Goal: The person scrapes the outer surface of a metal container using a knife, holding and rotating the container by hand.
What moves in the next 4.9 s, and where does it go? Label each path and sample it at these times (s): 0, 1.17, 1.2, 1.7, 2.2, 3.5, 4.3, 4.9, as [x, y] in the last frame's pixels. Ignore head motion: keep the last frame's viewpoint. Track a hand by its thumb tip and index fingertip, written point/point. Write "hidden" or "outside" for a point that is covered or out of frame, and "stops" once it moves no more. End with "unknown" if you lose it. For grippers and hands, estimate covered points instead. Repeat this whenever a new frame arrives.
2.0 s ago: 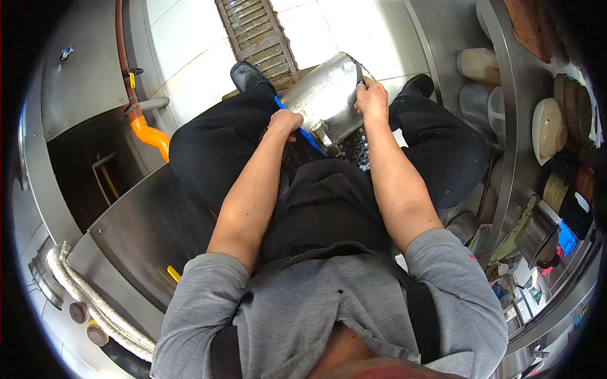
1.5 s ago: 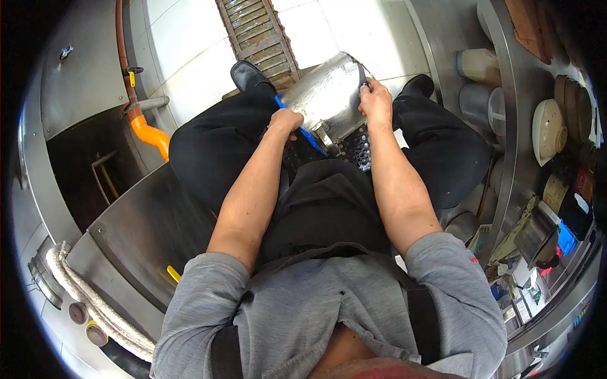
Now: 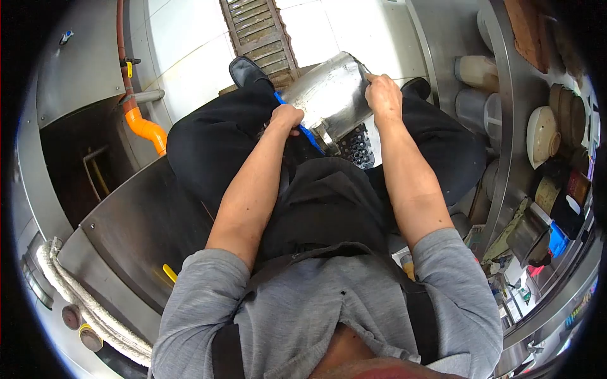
small knife: [366, 75] [365, 78] [365, 78] [365, 78] [365, 76] [364, 78] [373, 73] [375, 63]
right hand: [375, 85]/[368, 77] [366, 85]/[367, 74] [366, 86]/[367, 74] [365, 85]/[367, 76] [366, 83]/[368, 72] [369, 89]/[367, 78] [380, 79]/[373, 70] [378, 73]/[376, 64]

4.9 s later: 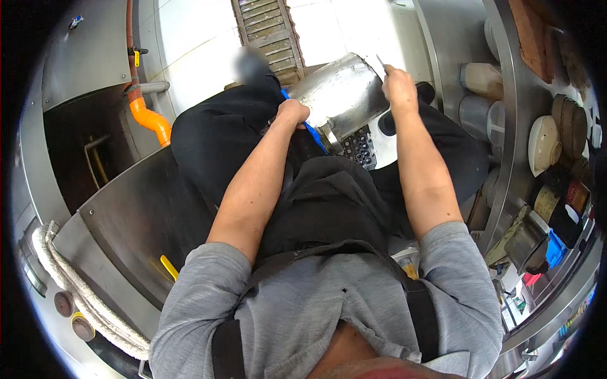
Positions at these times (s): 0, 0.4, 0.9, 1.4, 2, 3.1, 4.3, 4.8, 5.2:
steel pot with blue rim: [337, 99] [336, 98] [336, 97] [333, 98] [333, 100] [334, 98] [337, 102] [348, 109] [354, 109]
small knife: [383, 65] [380, 70] [384, 71] [370, 71] [369, 69] [373, 53] [357, 111] [356, 107] [353, 105]
left hand: [303, 113]/[299, 119] [302, 113]/[300, 119] [303, 114]/[298, 118] [303, 111]/[300, 117] [303, 111]/[299, 117] [302, 113]/[299, 119] [296, 117]/[292, 122] [302, 126]/[296, 130] [329, 98]/[332, 89]
right hand: [386, 75]/[384, 66] [383, 74]/[380, 67] [388, 74]/[384, 65] [378, 78]/[372, 74] [377, 81]/[372, 72] [380, 71]/[374, 61] [361, 114]/[366, 116] [361, 115]/[364, 112] [360, 113]/[361, 111]

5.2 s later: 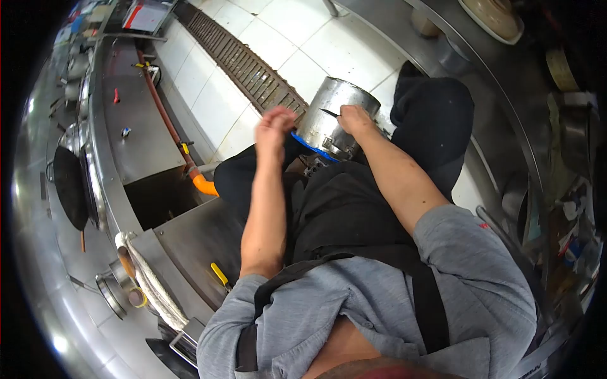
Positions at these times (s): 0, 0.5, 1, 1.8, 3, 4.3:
small knife: [333, 115] [333, 115] [331, 113] [324, 99] [319, 105] [320, 104]
right hand: [341, 117]/[344, 116] [343, 118]/[343, 116] [340, 116]/[340, 115] [327, 103]/[331, 105] [324, 108]/[328, 109] [326, 109]/[330, 110]

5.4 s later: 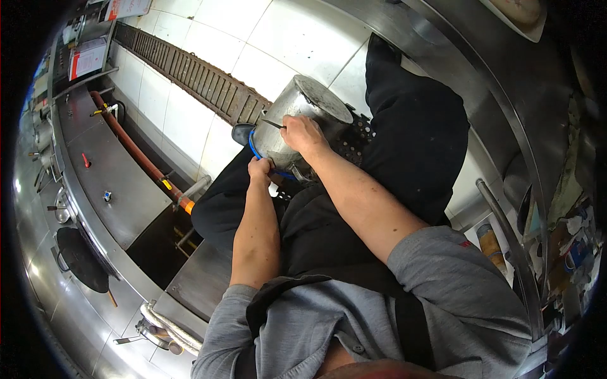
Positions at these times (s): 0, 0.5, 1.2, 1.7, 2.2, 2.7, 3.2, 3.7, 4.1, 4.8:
steel pot with blue rim: [299, 125] [299, 125] [299, 125] [299, 125] [294, 115] [289, 119] stops
small knife: [276, 125] [276, 125] [277, 124] [277, 125] [285, 127] [301, 105] [303, 90] [305, 92] [308, 94] [303, 90]
left hand: [268, 164]/[266, 156] [269, 163]/[266, 155] [270, 163]/[267, 156] [268, 161]/[265, 158] [276, 152]/[273, 152] [270, 147]/[274, 150] stops
right hand: [284, 130]/[288, 127] [285, 130]/[288, 126] [285, 130]/[289, 126] [284, 128]/[291, 126] [293, 131]/[298, 127] [305, 115]/[306, 102] [308, 106]/[308, 93] [310, 101]/[312, 88] [313, 103]/[316, 89] [307, 98]/[309, 86]

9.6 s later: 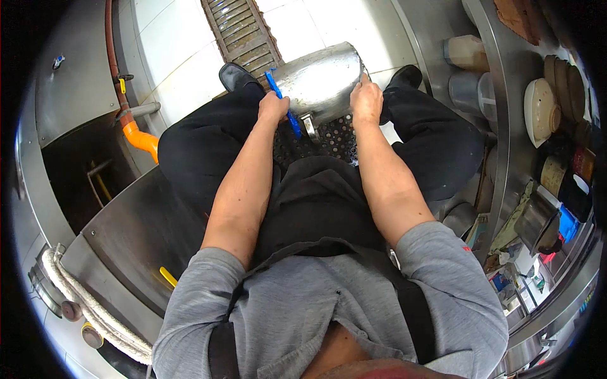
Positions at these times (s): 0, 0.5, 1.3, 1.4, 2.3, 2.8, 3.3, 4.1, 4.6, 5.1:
small knife: [361, 74] [375, 69] [364, 73] [371, 71] [364, 66] [364, 73] [370, 71] [366, 79] stops
right hand: [360, 85]/[363, 81] [370, 80]/[373, 75] [363, 83]/[367, 73] [367, 82]/[372, 72] [364, 77]/[366, 69] [364, 82]/[367, 75] [367, 84]/[373, 78] [363, 93]/[369, 85] [360, 89]/[367, 81] [364, 85]/[370, 77]

